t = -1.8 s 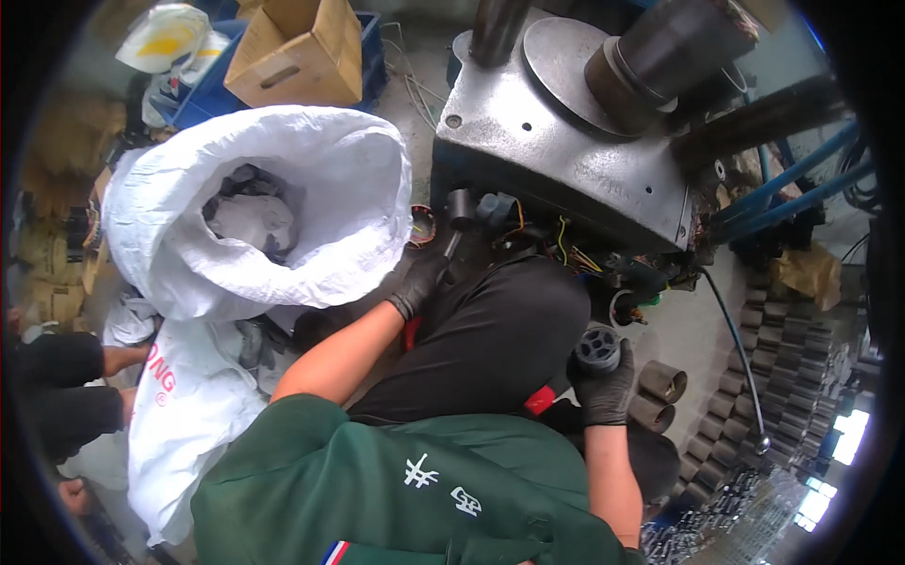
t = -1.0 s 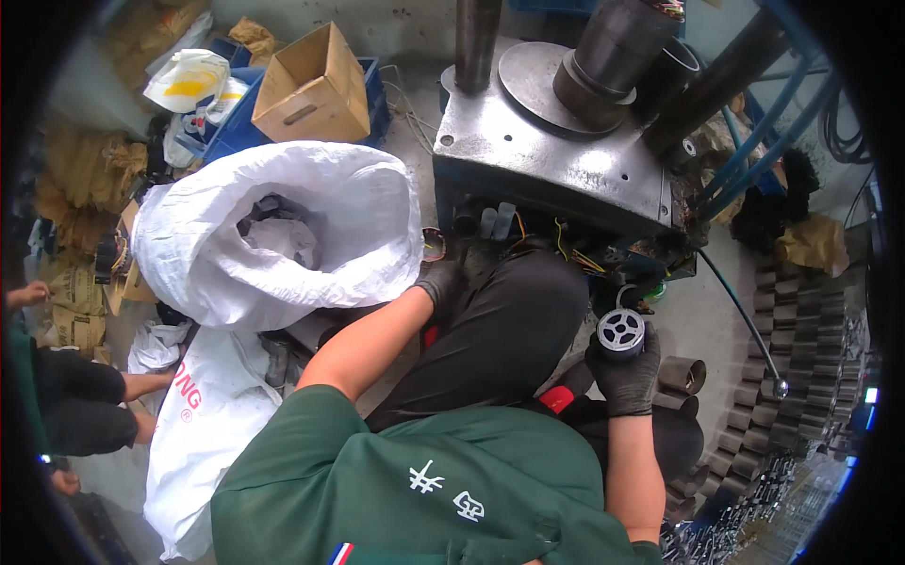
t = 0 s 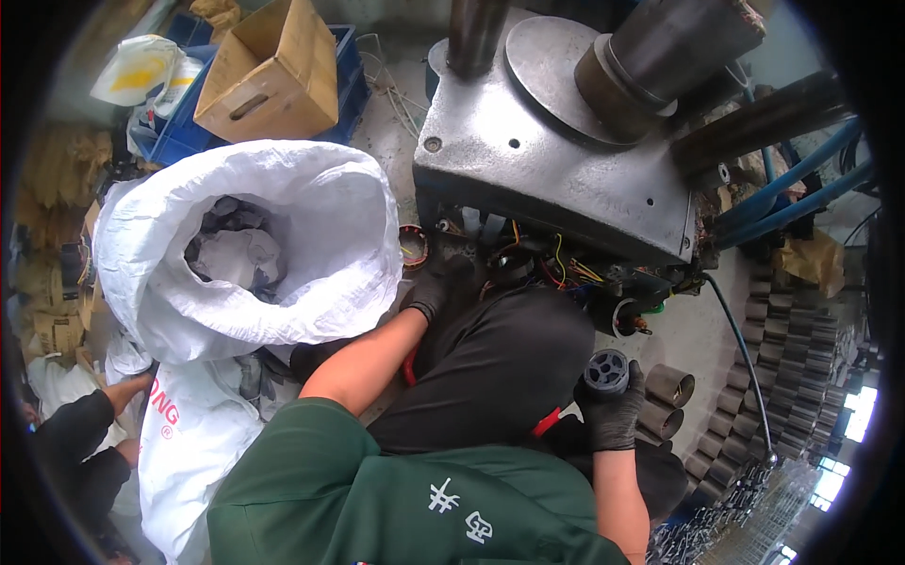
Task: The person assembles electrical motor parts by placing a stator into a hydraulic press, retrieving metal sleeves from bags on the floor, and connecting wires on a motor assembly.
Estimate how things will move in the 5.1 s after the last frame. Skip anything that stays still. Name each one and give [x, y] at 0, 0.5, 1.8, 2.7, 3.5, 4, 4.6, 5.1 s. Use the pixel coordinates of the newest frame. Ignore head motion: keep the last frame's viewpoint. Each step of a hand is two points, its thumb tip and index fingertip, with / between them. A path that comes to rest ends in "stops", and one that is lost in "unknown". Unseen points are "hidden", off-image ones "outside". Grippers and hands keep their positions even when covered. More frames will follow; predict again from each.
grey cylindrical rotor core with spoked end: [607, 373] [600, 375] [594, 380] [586, 377] [604, 383] [598, 385] [604, 374] [643, 369]
left hand: [461, 264]/[458, 255] [471, 286]/[460, 266] [487, 259]/[474, 234] [469, 239]/[470, 227] [474, 253]/[470, 236] [479, 259]/[478, 245] [441, 234]/[444, 227] [648, 375]/[645, 364]
right hand: [636, 362]/[612, 356] [630, 364]/[607, 358] [624, 372]/[606, 365] [616, 368]/[603, 363] [632, 377]/[615, 368] [629, 375]/[608, 366] [635, 367]/[614, 358] [682, 361]/[664, 342]

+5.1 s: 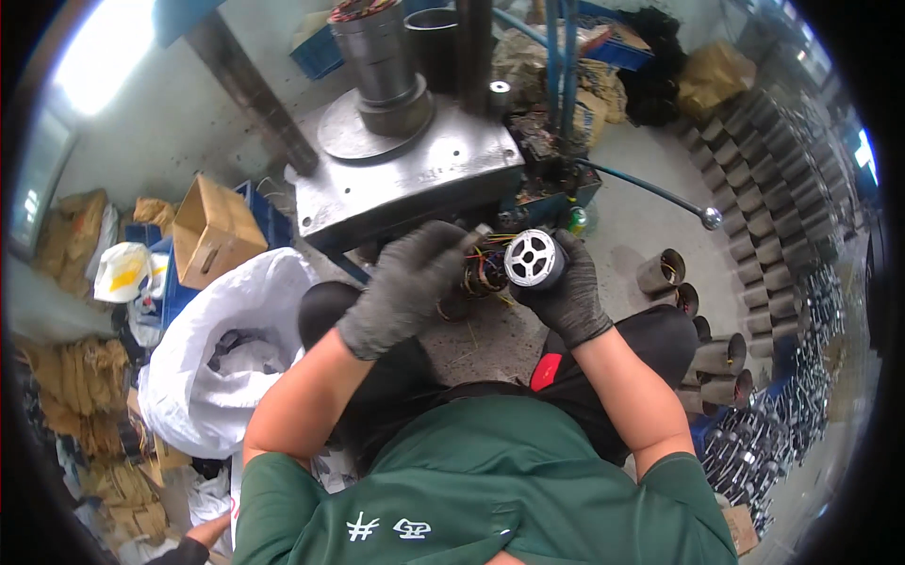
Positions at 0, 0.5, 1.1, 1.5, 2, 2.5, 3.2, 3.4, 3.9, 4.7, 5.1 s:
grey cylindrical rotor core with spoked end: [534, 260] [541, 268] [532, 274] [519, 278] [515, 284] [504, 300] [468, 294] [455, 300] [444, 311] [438, 309] [430, 302]
short steel shaft: [475, 234] [525, 269] [513, 279] [501, 289] [502, 296] [486, 305] [452, 300] hidden hidden hidden hidden
left hand: [465, 247]/[473, 245] [506, 278]/[506, 268] [516, 284]/[513, 275] [523, 303]/[501, 279] [521, 306]/[503, 286] [504, 309]/[485, 295] [443, 310]/[443, 303] [444, 308]/[438, 302] [441, 315]/[434, 316] [431, 312]/[431, 314] [424, 303]/[425, 316]
right hand: [562, 229]/[534, 229] [560, 240]/[542, 236] [544, 248]/[537, 238] [530, 256]/[521, 247] [524, 260]/[518, 260] [505, 267]/[495, 271] [471, 265]/[463, 274] [460, 272]/[455, 276] [453, 274]/[440, 291] [443, 277]/[442, 267] [441, 275]/[438, 256]

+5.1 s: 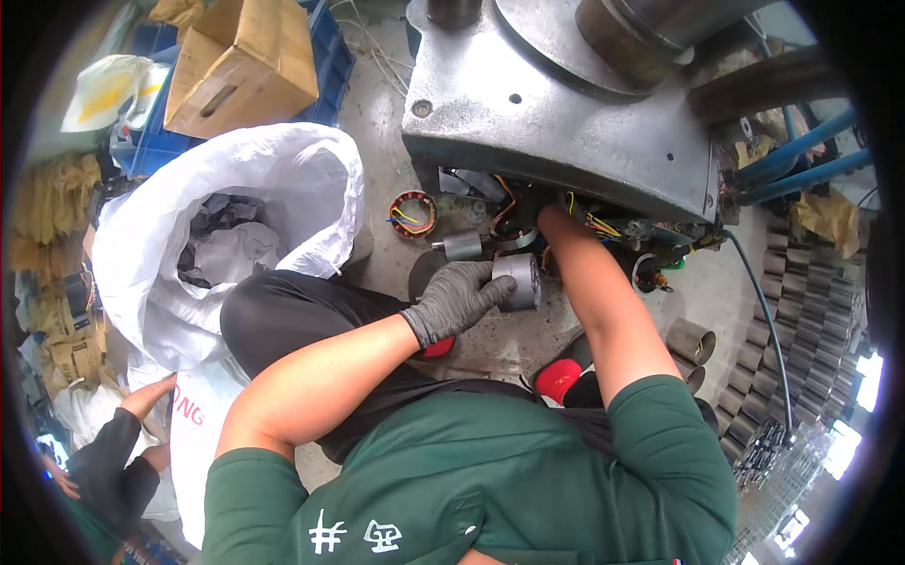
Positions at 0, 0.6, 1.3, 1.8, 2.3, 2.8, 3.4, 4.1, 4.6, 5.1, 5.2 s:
grey cylindrical rotor core with spoked end: [516, 281] [540, 274] [658, 290] [623, 264] [553, 103] [555, 121] [560, 130] [563, 148] [530, 107] [528, 124] [530, 154]
short steel shaft: hidden hidden [233, 353] [147, 175] hidden hidden hidden hidden hidden hidden hidden
large open white woven sack: [226, 234] [226, 234] [226, 234] [226, 234] [205, 273] [201, 242] [175, 290] stops
left hand: [512, 286]/[496, 287] [533, 293]/[509, 282] [240, 358]/[223, 336] [157, 182]/[148, 160] [235, 223]/[243, 212] [263, 110]/[259, 111] [222, 130]/[217, 129] [540, 240]/[538, 210] [492, 138]/[499, 149] [508, 134]/[534, 156] [512, 163]/[538, 176]
right hand: [505, 208]/[511, 184] [556, 251]/[528, 244] [683, 287]/[652, 259] [626, 280]/[616, 232] [533, 131]/[540, 81] [527, 135]/[537, 82] [533, 147]/[555, 92] [599, 227]/[564, 202] [513, 139]/[544, 82] [510, 156]/[554, 123] [514, 187]/[554, 147]

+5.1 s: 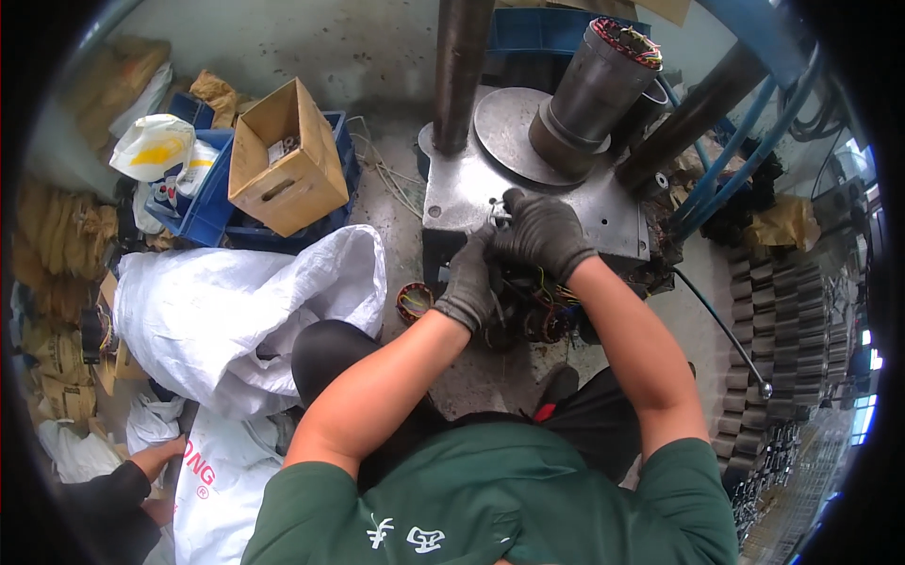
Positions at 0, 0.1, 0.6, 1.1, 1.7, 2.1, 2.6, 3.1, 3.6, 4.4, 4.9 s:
grey cylindrical rotor core with spoked end: [502, 216] [505, 236] [514, 224] [499, 215] [494, 221] [501, 220] [516, 219] [523, 214] [518, 215] [502, 212] [482, 208]
short steel shaft: hidden hidden [487, 213] [479, 211] [475, 206] [475, 209] [465, 187] [492, 216] [499, 218] [476, 218] hidden
long dark steel rod: hidden hidden [591, 243] [580, 246] [521, 242] [523, 234] hidden hidden hidden hidden hidden
left hand: [489, 225]/[508, 238] [494, 244]/[513, 252] [521, 231]/[505, 227] [509, 235]/[489, 220] [480, 207]/[471, 208] [469, 210]/[475, 205] [458, 187]/[461, 188] [479, 227]/[489, 216] [489, 227]/[491, 218] [473, 225]/[473, 217] [457, 220]/[460, 214]
right hand: [493, 238]/[520, 213] [497, 257]/[521, 229] [579, 261]/[577, 243] [591, 258]/[574, 240] [537, 257]/[528, 233] [527, 249]/[519, 228] [519, 243]/[519, 212] [531, 242]/[524, 206] [523, 242]/[521, 208] [507, 240]/[516, 218] [503, 244]/[512, 219]

